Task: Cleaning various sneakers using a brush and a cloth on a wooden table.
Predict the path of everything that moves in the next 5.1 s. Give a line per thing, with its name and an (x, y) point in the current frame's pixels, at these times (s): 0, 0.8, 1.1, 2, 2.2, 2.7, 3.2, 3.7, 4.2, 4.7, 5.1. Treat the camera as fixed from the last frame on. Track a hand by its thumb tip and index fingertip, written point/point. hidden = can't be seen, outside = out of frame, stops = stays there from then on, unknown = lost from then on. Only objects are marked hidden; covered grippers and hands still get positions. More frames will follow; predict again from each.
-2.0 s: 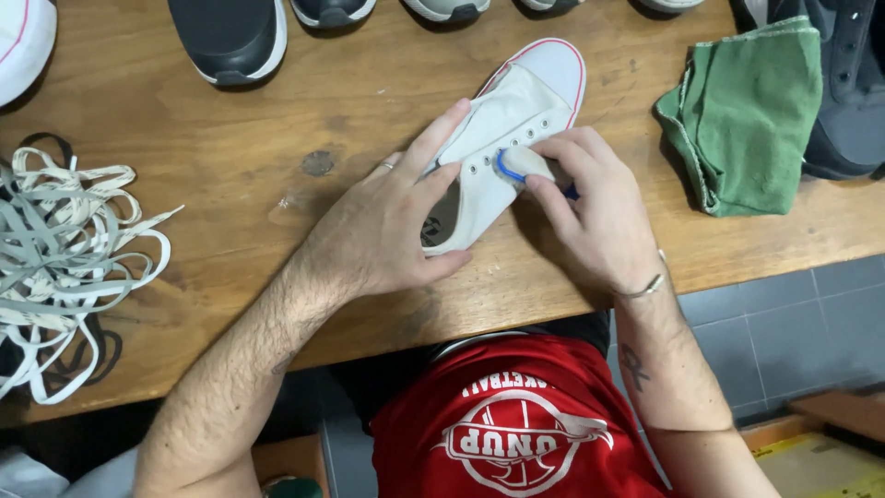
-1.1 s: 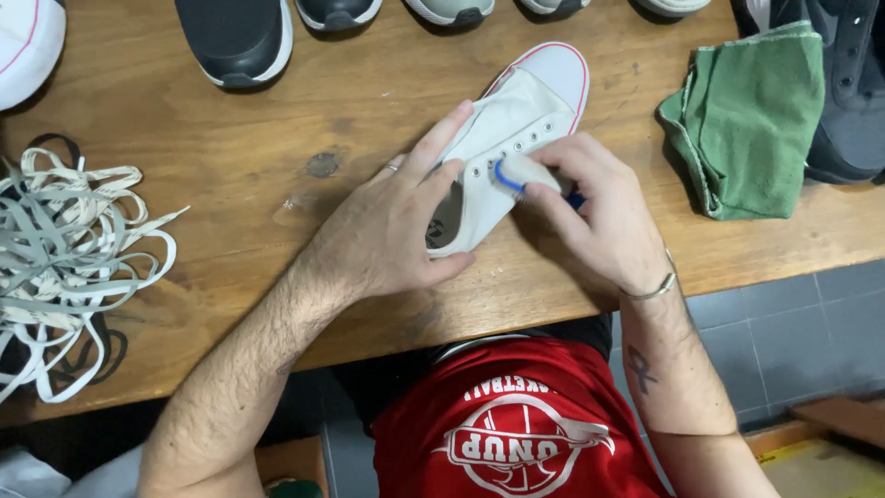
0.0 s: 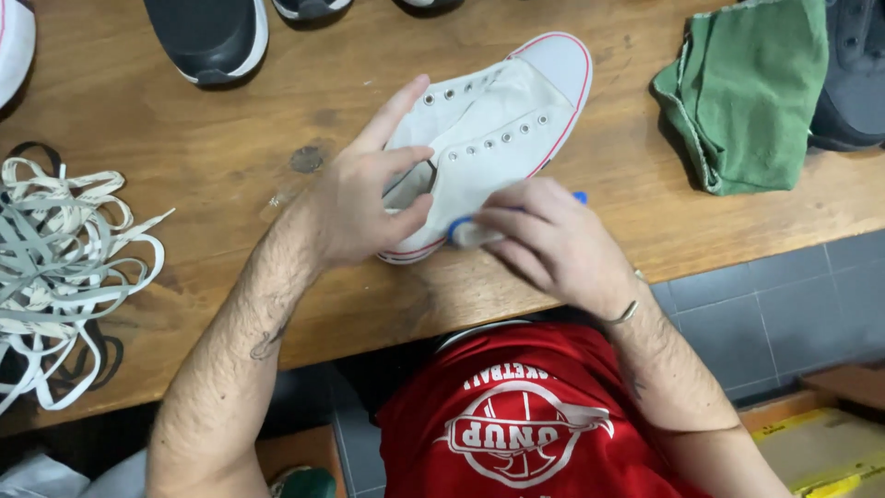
white canvas sneaker with red trim: (481, 148) (465, 134) (462, 141) (460, 142) (462, 143) (481, 169) (481, 169) (483, 170) (486, 168) stops
small blue and white brush: (498, 225) (484, 207) (543, 163) (636, 115) (616, 113) (508, 214) (580, 176) (583, 185) (579, 187) (651, 180) (579, 210)
left hand: (426, 196)/(433, 167) (398, 170)/(418, 147) (396, 175)/(419, 146) (397, 173)/(418, 153) (402, 176)/(420, 155) (410, 209)/(439, 174) (407, 215)/(443, 183) (411, 222)/(457, 185) (429, 247)/(466, 196) (439, 237)/(469, 211) (495, 229)/(503, 190)
right hand: (492, 245)/(479, 215) (483, 220)/(484, 185) (538, 172)/(545, 144) (627, 117)/(634, 93) (616, 116)/(618, 88) (508, 222)/(504, 189) (570, 186)/(574, 163) (578, 190)/(581, 169) (579, 195)/(576, 168) (637, 193)/(649, 165) (568, 226)/(572, 201)

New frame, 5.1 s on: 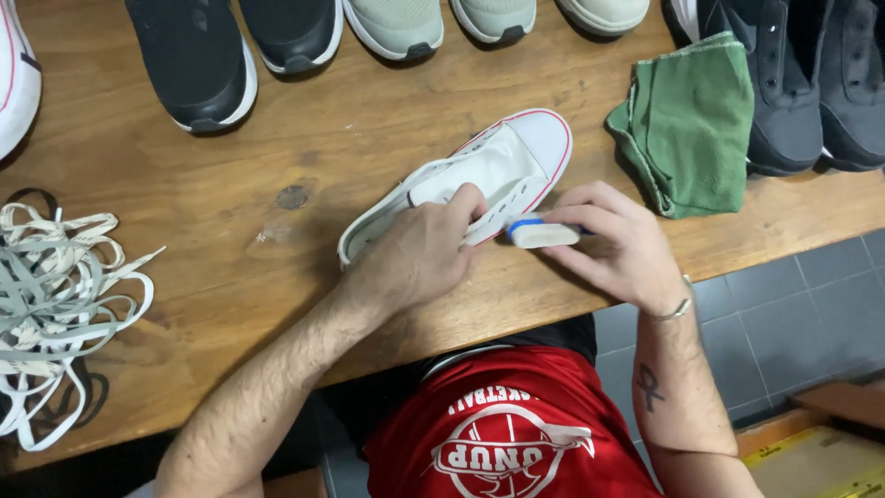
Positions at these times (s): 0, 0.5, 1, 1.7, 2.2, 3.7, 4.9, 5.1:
small blue and white brush: (548, 232) (573, 212) (496, 246) (507, 223) (488, 241) (564, 202) (483, 253) (502, 220)
left hand: (472, 253)/(477, 216) (447, 253)/(473, 240) (443, 257)/(482, 240) (454, 261)/(487, 228) (452, 261)/(493, 220) (454, 247)/(473, 241) (463, 182)/(486, 200) (466, 180)/(489, 201)
right hand: (539, 247)/(540, 224) (571, 229)/(570, 214) (478, 273)/(472, 264) (510, 237)/(505, 221) (492, 252)/(492, 233) (559, 210)/(562, 185) (475, 261)/(474, 235) (497, 234)/(499, 208)

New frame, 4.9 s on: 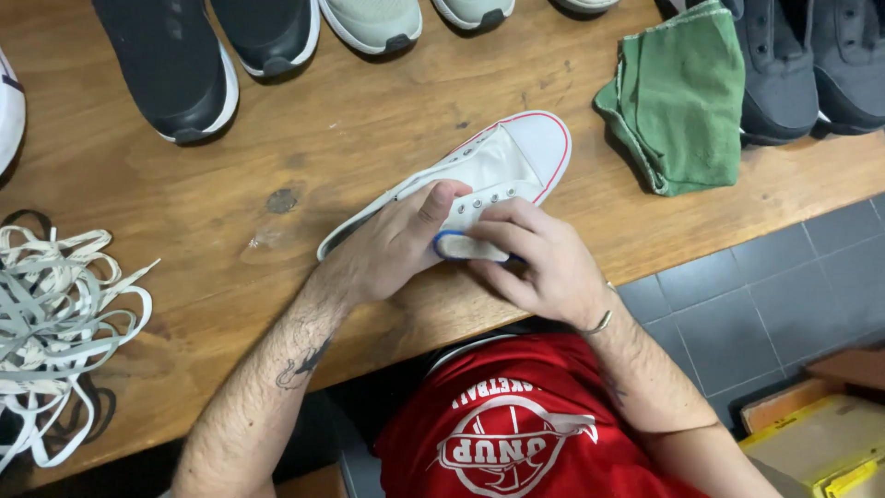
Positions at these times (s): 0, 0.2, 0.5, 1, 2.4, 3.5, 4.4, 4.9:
white canvas sneaker with red trim: (454, 191) (447, 198) (454, 198) (448, 200) (450, 203) (448, 207) (456, 214) (456, 221)
small blue and white brush: (474, 248) (491, 212) (478, 250) (476, 247) (625, 177) (569, 123) (616, 197) (610, 190)
left hand: (445, 177)/(474, 193) (447, 175)/(477, 194) (439, 175)/(468, 189) (442, 182)/(467, 193) (445, 264)/(478, 202) (449, 256)/(483, 200) (465, 257)/(480, 214) (495, 270)/(512, 182)
right hand: (467, 256)/(464, 230) (487, 227)/(487, 201) (474, 256)/(469, 235) (478, 263)/(471, 235) (619, 185)/(624, 165) (561, 139)/(568, 115) (615, 202)/(616, 185) (605, 197)/(620, 161)

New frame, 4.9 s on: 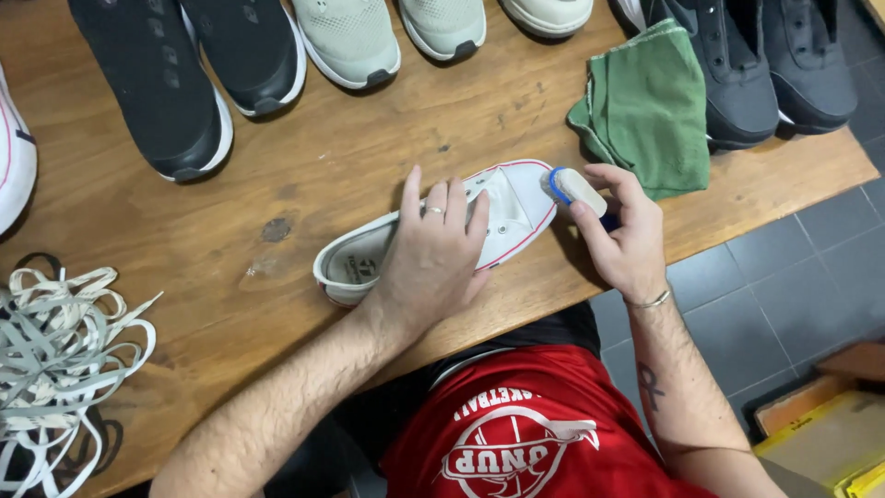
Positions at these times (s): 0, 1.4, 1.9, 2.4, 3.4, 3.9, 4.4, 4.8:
white canvas sneaker with red trim: (437, 232) (429, 223) (425, 220) (427, 223) (431, 226) (432, 229) (439, 225) (421, 214)
small blue and white brush: (581, 195) (570, 209) (585, 179) (578, 197) (562, 214) (581, 211) (567, 231) (565, 249)
left hand: (479, 278)/(486, 193) (486, 261)/(492, 152) (485, 254)/(493, 154) (486, 259)/(496, 154) (477, 269)/(500, 163) (357, 217)/(384, 236) (435, 242)/(431, 215) (452, 193)/(470, 178)
right hand: (577, 202)/(588, 167) (557, 215)/(564, 190) (575, 185)/(581, 168) (570, 203)/(577, 184) (553, 224)/(552, 202) (583, 220)/(587, 162) (561, 239)/(555, 196) (557, 257)/(544, 232)

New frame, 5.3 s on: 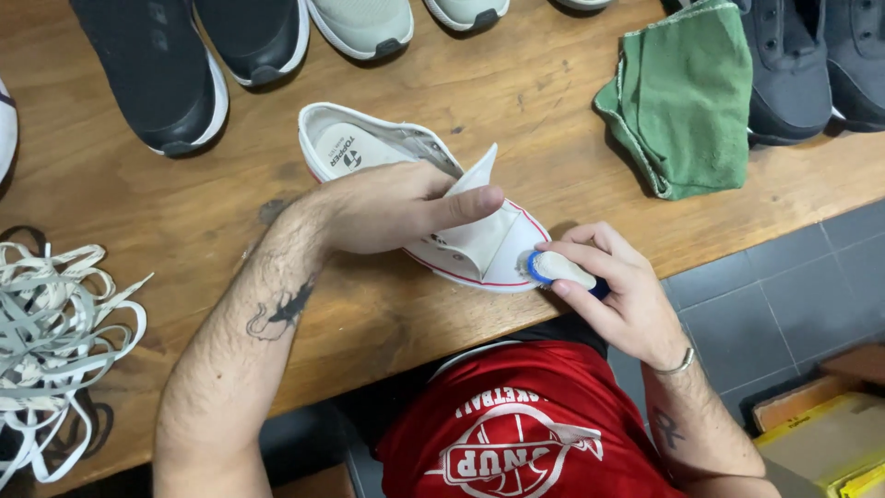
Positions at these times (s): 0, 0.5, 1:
white canvas sneaker with red trim: (426, 198) (444, 210) (465, 224)
small blue and white brush: (564, 273) (587, 244) (600, 229)
left hand: (504, 194)/(461, 246) (462, 138)/(518, 198) (486, 178)/(570, 215)
right hand: (552, 280)/(537, 249) (572, 251)/(578, 208) (585, 234)/(599, 196)

